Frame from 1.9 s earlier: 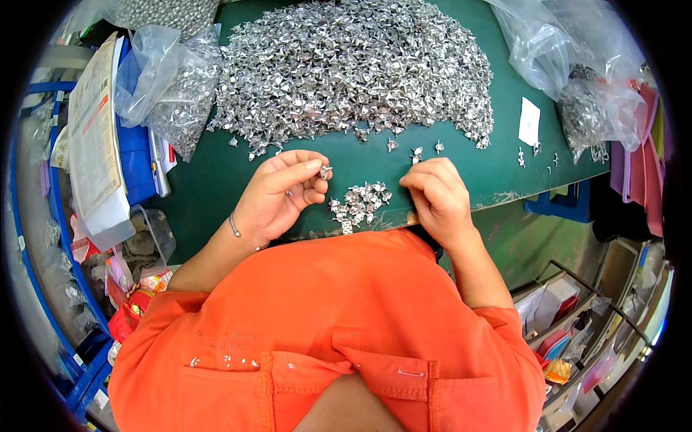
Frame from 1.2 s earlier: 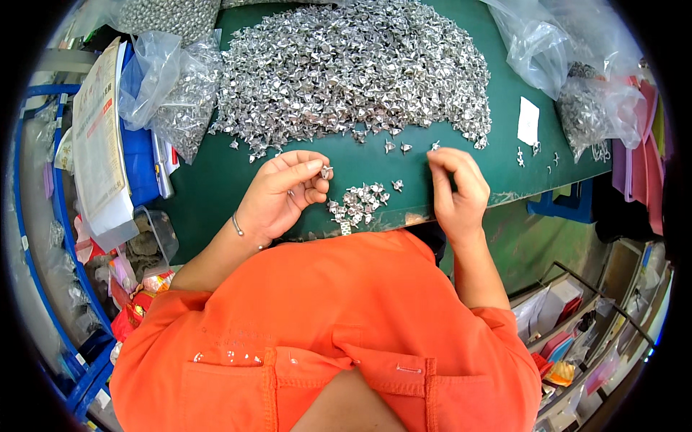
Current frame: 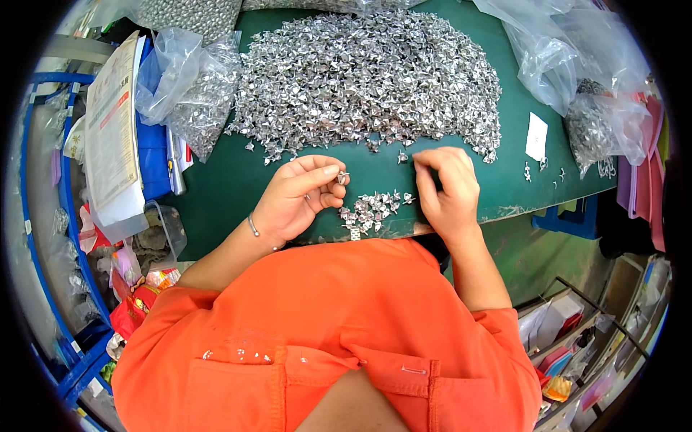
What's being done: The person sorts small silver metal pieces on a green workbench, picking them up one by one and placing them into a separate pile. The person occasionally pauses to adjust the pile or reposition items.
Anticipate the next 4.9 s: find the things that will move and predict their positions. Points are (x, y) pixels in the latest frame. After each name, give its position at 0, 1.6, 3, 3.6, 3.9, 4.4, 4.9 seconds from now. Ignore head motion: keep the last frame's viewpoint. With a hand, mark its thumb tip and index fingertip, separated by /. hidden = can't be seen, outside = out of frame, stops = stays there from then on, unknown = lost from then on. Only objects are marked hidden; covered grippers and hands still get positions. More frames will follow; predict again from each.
small silver metal piece: hidden hidden (428, 157) (428, 157) (427, 173) (412, 200) hidden
small silver metal piece: hidden hidden (410, 159) (410, 159) (410, 159) (410, 159) (423, 174)
right hand: (416, 167)/(416, 164) (428, 195)/(413, 187) (429, 187)/(430, 184) (438, 162)/(445, 156) (438, 177)/(438, 175) (418, 195)/(418, 190) (429, 182)/(433, 179)

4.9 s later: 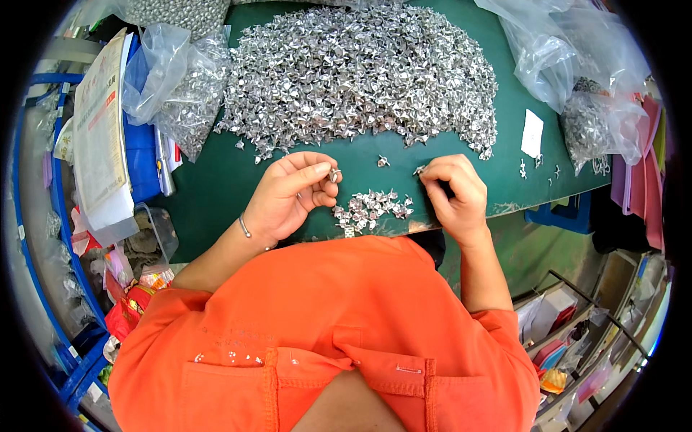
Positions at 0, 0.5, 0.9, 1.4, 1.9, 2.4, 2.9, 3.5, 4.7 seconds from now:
handful of small silver metal pieces: (335, 175) (334, 175) (336, 175) (335, 175) (312, 177) hidden hidden hidden hidden
small silver metal piece: (418, 171) (410, 179) (394, 194) hidden hidden hidden hidden hidden hidden
left hand: (318, 163)/(331, 166) (318, 163)/(331, 166) (320, 163)/(332, 166) (320, 163)/(332, 165) (318, 154)/(337, 164) outside outside outside outside
right hand: (424, 179)/(428, 176) (437, 176)/(436, 173) (400, 195)/(401, 189) (429, 164)/(429, 155) (418, 163)/(403, 152) (438, 168)/(442, 162) (426, 184)/(429, 182) (433, 175)/(430, 172) (436, 158)/(437, 152)

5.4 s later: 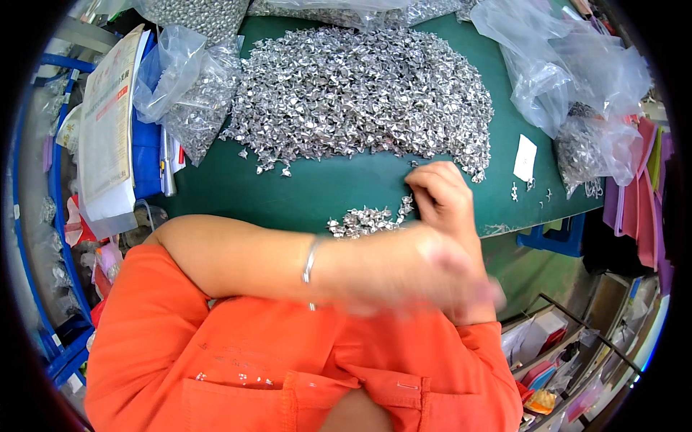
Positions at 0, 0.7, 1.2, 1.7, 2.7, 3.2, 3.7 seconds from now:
right hand: (417, 182)/(416, 177) (437, 187)/(424, 175) (438, 186)/(424, 164) (445, 186)/(446, 179) (413, 173)/(421, 172) (418, 198)/(410, 190) (428, 190)/(431, 189)

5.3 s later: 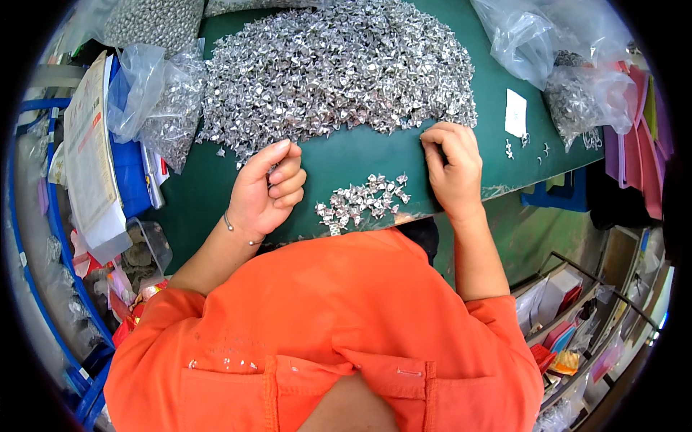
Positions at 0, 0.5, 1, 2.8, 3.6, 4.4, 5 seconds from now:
right hand: (428, 141)/(427, 136) (425, 164)/(425, 159) (456, 154)/(452, 147) (431, 169)/(430, 168) (443, 159)/(442, 154) (464, 145)/(459, 135) (456, 161)/(457, 156)

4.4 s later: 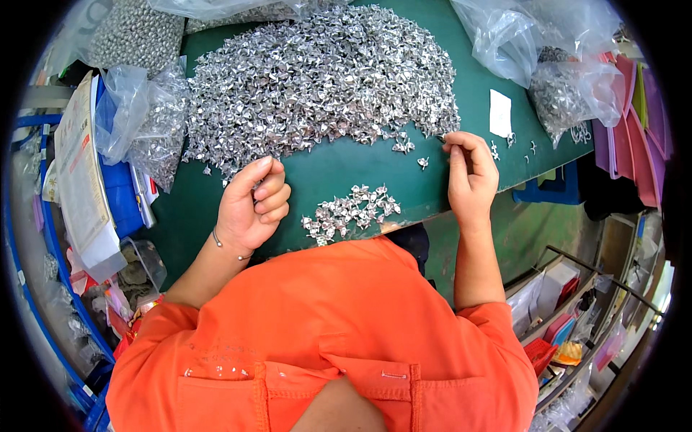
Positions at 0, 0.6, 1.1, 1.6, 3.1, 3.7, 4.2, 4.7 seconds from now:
handful of small silver metal pieces: (256, 189) (256, 187) (256, 188) (257, 187) (323, 196) (298, 186) (297, 186) hidden
left hand: (260, 160)/(274, 171) (258, 159)/(273, 171) (259, 159)/(272, 171) (260, 159)/(273, 170) (320, 158)/(354, 185) (307, 155)/(322, 172) (305, 154)/(321, 172) unknown
right hand: (448, 149)/(443, 139) (441, 165)/(442, 160) (410, 156)/(414, 149) (413, 175)/(415, 171) (378, 184)/(380, 180) (408, 156)/(409, 150) (419, 157)/(422, 151) (413, 154)/(418, 151)

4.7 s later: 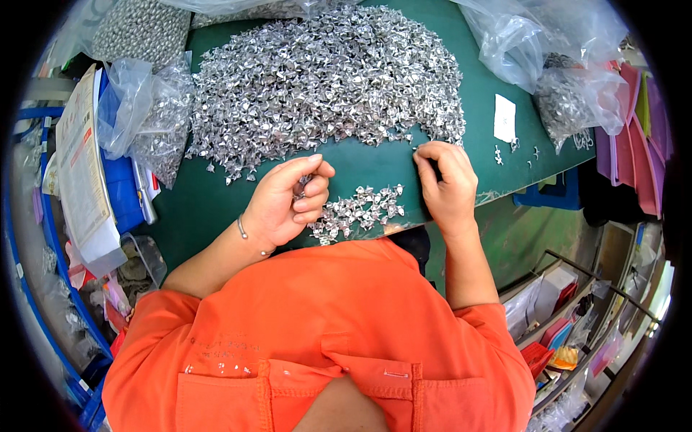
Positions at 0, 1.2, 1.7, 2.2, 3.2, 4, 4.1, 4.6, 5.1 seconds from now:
right hand: (418, 157)/(423, 154) (425, 158)/(416, 149) (444, 155)/(440, 145) (432, 156)/(433, 144) (425, 175)/(430, 171) (411, 172)/(413, 167) (418, 176)/(415, 173) (419, 165)/(423, 160) (443, 144)/(436, 136)

